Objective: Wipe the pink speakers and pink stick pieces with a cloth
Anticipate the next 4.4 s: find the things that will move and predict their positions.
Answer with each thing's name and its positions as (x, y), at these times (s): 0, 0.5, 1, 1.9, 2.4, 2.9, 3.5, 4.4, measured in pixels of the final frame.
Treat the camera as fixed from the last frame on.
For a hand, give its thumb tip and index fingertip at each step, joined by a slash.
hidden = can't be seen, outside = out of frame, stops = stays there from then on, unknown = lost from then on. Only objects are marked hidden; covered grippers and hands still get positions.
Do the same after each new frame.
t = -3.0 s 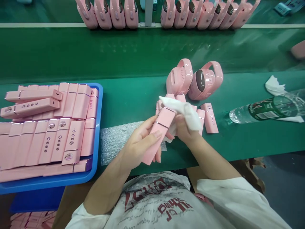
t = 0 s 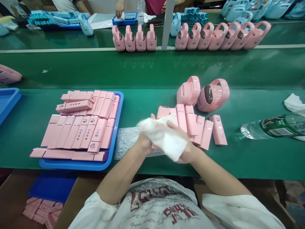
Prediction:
white wiping cloth: hidden (184, 120) (162, 128) (184, 121) (186, 120) (187, 117) (180, 140) (183, 139)
pink stick piece: (156, 144) (159, 126) (158, 126) (156, 127) (157, 126) (158, 130) (169, 130) (167, 130)
left hand: (158, 113)/(168, 125) (156, 110)/(169, 117) unknown

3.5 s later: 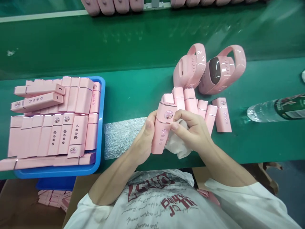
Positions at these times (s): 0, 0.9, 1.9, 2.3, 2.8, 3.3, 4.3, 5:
white wiping cloth: (178, 141) (181, 139) (174, 130) (173, 127) (176, 136) (178, 138) (198, 107) (165, 118)
pink stick piece: (163, 128) (161, 127) (159, 124) (157, 122) (153, 126) (163, 129) (165, 128) (154, 128)
left hand: (147, 115)/(168, 113) (144, 107)/(167, 112) (149, 112)/(163, 108) (145, 109)/(162, 106) (134, 102)/(167, 109) (150, 110)/(174, 113) (143, 110)/(174, 112) (120, 105)/(165, 102)
right hand: (168, 123)/(174, 129) (173, 121)/(175, 124) (172, 120)/(168, 123) (170, 126)/(168, 131) (171, 124)/(166, 124) (172, 119)/(168, 119) (220, 98)/(231, 77) (163, 145)/(157, 121)

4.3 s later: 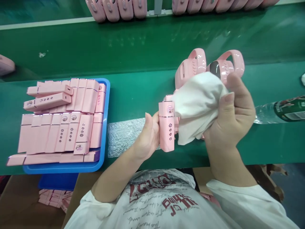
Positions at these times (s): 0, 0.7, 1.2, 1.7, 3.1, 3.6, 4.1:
white wiping cloth: (198, 107) (167, 116) (202, 115) (215, 117) (176, 181) (157, 156) (157, 150)
pink stick piece: (167, 126) (157, 126) (142, 125) (148, 113) (148, 120) stops
left hand: (147, 108)/(176, 112) (125, 104)/(167, 102) (120, 101)/(158, 101) (152, 114)/(149, 103) (117, 189)/(133, 187) (133, 181)/(139, 184) (126, 143)/(123, 130)
right hand: (219, 98)/(228, 78) (165, 142)/(160, 118) (234, 81)/(214, 72) (254, 75)/(242, 70) (234, 182)/(241, 149) (185, 166)/(179, 154) (188, 144)/(185, 134)

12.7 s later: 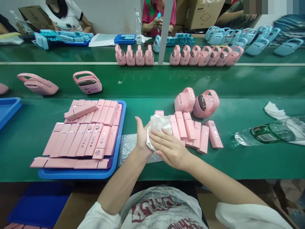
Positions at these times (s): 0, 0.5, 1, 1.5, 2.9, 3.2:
white wiping cloth: (159, 129) (160, 119) (173, 110) (154, 133) (173, 119) (187, 112)
pink stick piece: (159, 117) (159, 122) (158, 129) hidden (157, 128) (148, 123)
left hand: (138, 117)/(164, 115) (133, 118)/(162, 112) (157, 114)/(165, 124) unknown
right hand: (158, 146)/(148, 135) (159, 149)/(155, 129) (181, 113)/(177, 110) (161, 150)/(150, 141) (183, 119)/(172, 119) (202, 109)/(192, 109)

